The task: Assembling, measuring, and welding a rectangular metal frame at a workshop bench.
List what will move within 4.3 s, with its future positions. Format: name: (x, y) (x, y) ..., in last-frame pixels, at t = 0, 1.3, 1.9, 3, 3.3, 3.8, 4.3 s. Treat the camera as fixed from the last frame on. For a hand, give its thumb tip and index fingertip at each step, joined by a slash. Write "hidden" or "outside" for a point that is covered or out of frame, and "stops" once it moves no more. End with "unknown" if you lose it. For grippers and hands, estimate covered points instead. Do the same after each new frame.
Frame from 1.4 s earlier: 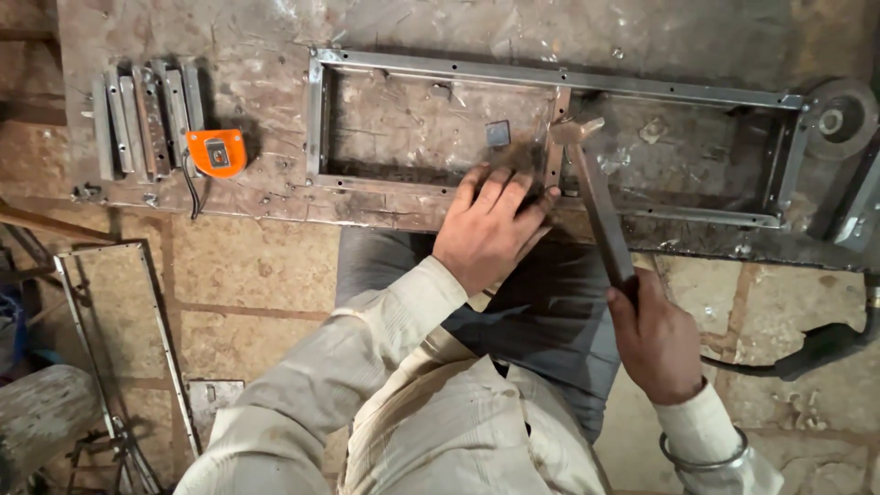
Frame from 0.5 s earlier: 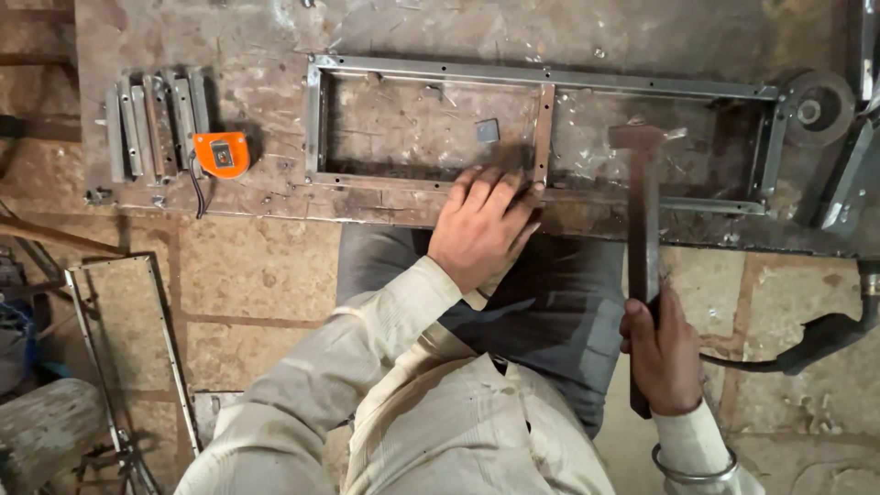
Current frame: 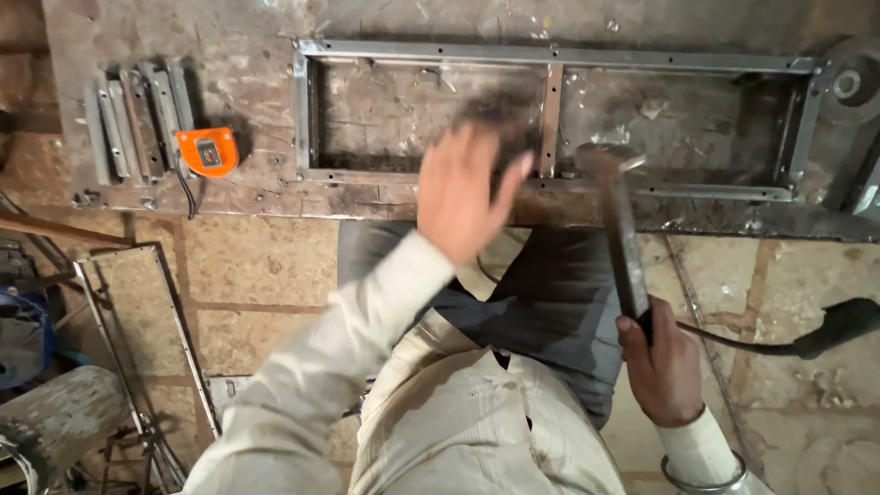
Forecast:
hammer with a dark metal handle: (623, 247) (693, 52) (665, 145) (787, 61) stops
black MIG welding torch: (850, 320) (850, 320) (850, 320) (850, 320) (850, 320) (841, 358) (786, 411)
left hand: (533, 170)/(516, 137) (554, 191)/(543, 124) (567, 145)/(547, 72) (551, 164)/(508, 129) (537, 188)/(495, 161) (569, 247)/(571, 184) (567, 252)/(572, 197)
right hand: (624, 314)/(633, 308) (668, 125)/(684, 125) (653, 224)/(671, 224) unknown

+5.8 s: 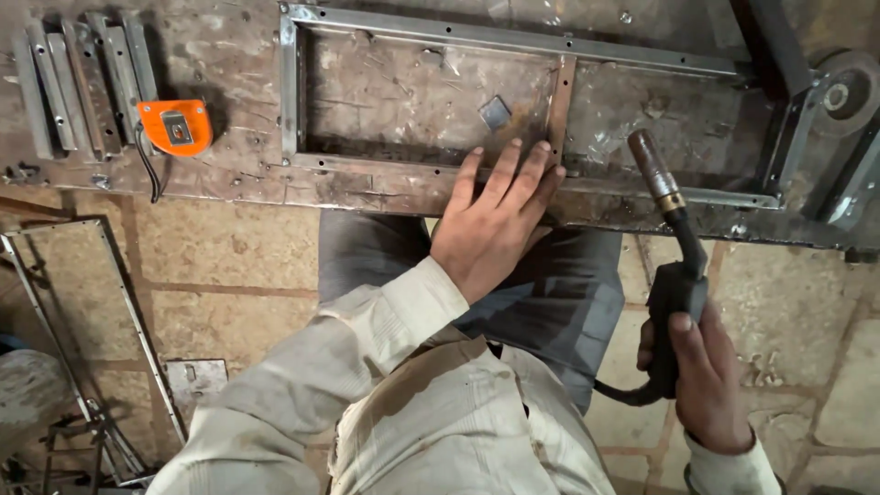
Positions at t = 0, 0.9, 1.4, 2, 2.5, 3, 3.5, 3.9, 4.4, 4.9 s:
black MIG welding torch: (681, 282) (562, 272) (821, 321) (790, 310) (835, 324) (771, 319) (762, 321) (878, 359) (803, 326) (716, 300)
left hand: (545, 227)/(557, 167) (423, 255)/(412, 228) (607, 102)/(538, 117) (615, 94)/(572, 84) (608, 91)/(566, 85) (603, 89)/(559, 89) (601, 89)/(558, 85) (599, 123)/(566, 95) (571, 233)/(583, 166) (539, 246)/(538, 207)
right hand: (686, 312)/(666, 288) (674, 320)/(680, 341) (686, 309)/(667, 313) (661, 315)/(644, 318) (664, 315)/(642, 317) (648, 322)/(628, 328) (651, 317)/(632, 320) (713, 328)/(684, 302) (711, 331)/(684, 319) (716, 323)/(710, 333)

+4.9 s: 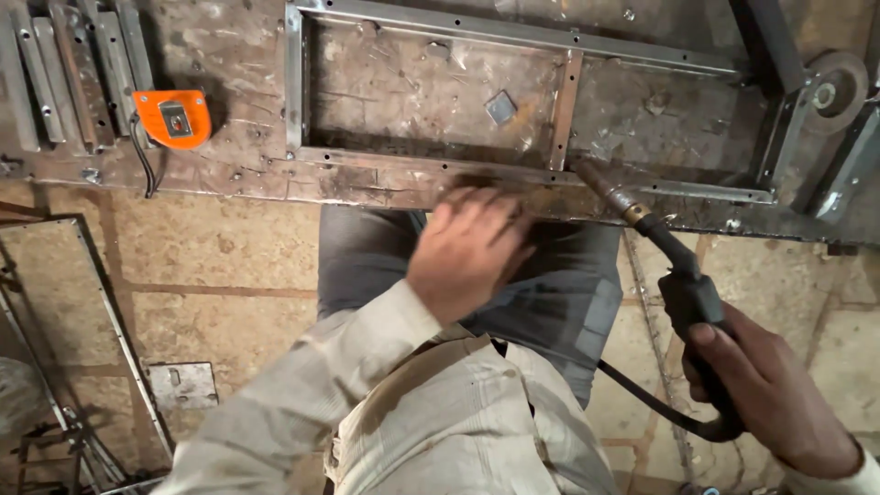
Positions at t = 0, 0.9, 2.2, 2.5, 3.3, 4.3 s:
black MIG welding torch: (687, 285) (682, 271) (694, 261) (682, 277) (689, 176) (673, 178)
left hand: (527, 248)/(525, 209) (454, 177)/(447, 150) (571, 126)/(558, 52) (588, 117)/(572, 37) (543, 133)/(530, 78) (486, 192)/(473, 147)
right hand: (700, 324)/(694, 334) (700, 309)/(710, 324) (707, 302)/(693, 315) (690, 320)/(680, 325) (702, 213)/(703, 246) (679, 210)/(682, 240)

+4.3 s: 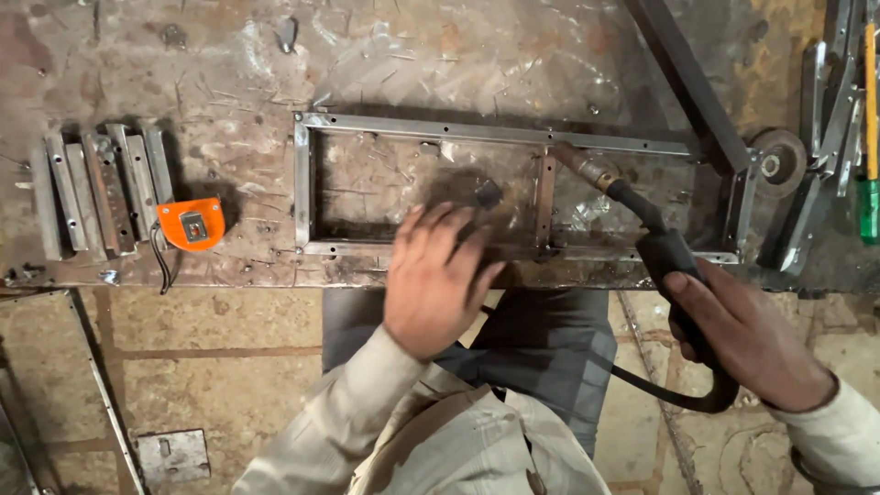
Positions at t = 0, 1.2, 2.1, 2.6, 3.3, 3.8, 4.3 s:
black MIG welding torch: (663, 243) (676, 218) (668, 222) (661, 213) (662, 224) (662, 229) (662, 222)
left hand: (498, 266)/(484, 225) (394, 295)/(381, 269) (390, 295)/(377, 269) (386, 293)/(373, 271) (421, 306)/(404, 282) (522, 320)/(513, 283) (602, 336)/(602, 259)
right hand: (672, 274)/(675, 298) (682, 242)/(684, 281) (678, 253)/(689, 284) (668, 240)/(676, 269) unknown

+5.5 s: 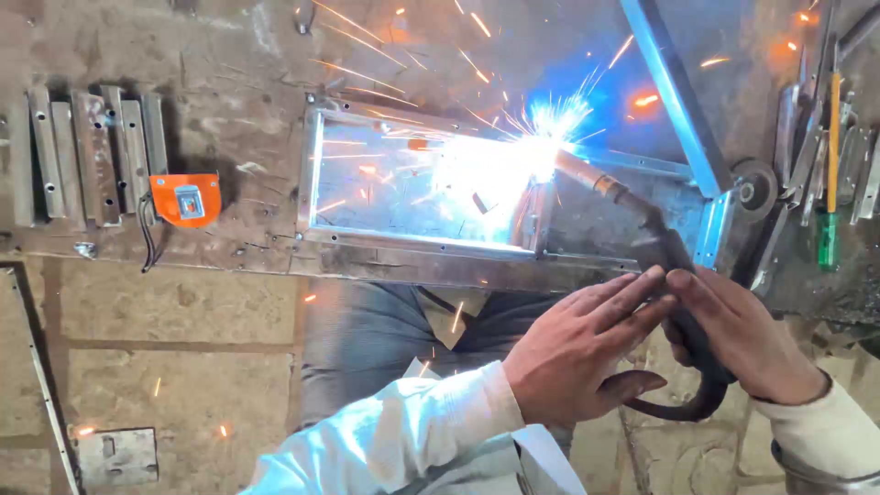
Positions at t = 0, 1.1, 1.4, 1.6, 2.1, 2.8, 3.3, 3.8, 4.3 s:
black MIG welding torch: (665, 247) (672, 250) (674, 251) (672, 250) (670, 252) (647, 327) (645, 322) (655, 330) (646, 328)
left hand: (656, 385)/(668, 296) (670, 386)/(678, 303) (670, 390)/(682, 301) (671, 390)/(682, 302) (668, 389)/(675, 306) (647, 429)/(658, 353) (643, 431)/(658, 356) stops
right hand: (682, 278)/(670, 309) (694, 281)/(682, 315) (691, 277)/(675, 309) (691, 277)/(675, 309) (686, 276)/(672, 314) (664, 359)/(653, 368) (665, 360)/(647, 357) (671, 359)/(640, 337) (661, 361)/(641, 356)

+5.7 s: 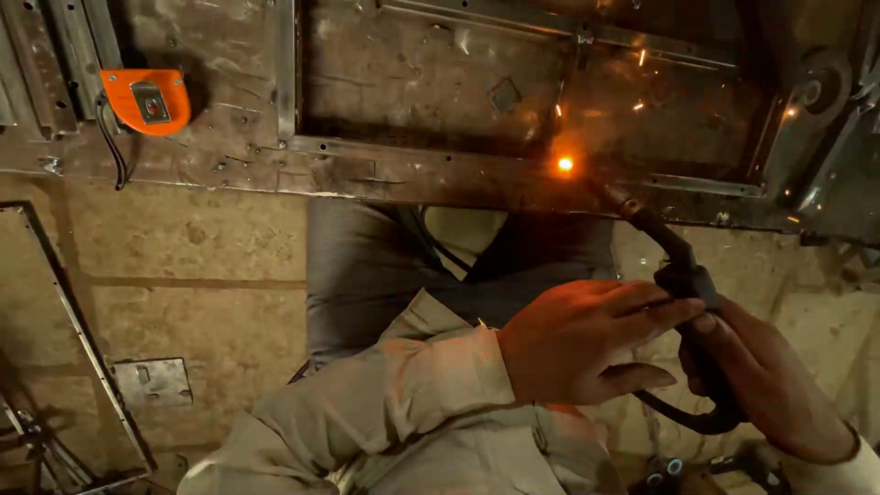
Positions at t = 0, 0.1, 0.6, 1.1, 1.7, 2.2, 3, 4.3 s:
black MIG welding torch: (685, 279) (688, 280) (681, 282) (741, 357) (755, 350) (793, 319) (763, 352) hidden
left hand: (666, 386)/(688, 304) (667, 389)/(691, 307) (666, 389)/(694, 308) (477, 234)/(477, 176) (450, 210)/(443, 181) (463, 244)/(462, 208) (468, 240)/(462, 206) (432, 322)/(413, 282)
right hand: (705, 314)/(674, 300) (705, 315)/(672, 288) (698, 318)/(670, 303) (750, 372)/(706, 365) (772, 372)/(729, 366) (800, 347)/(756, 362) (773, 383)/(749, 399) unknown

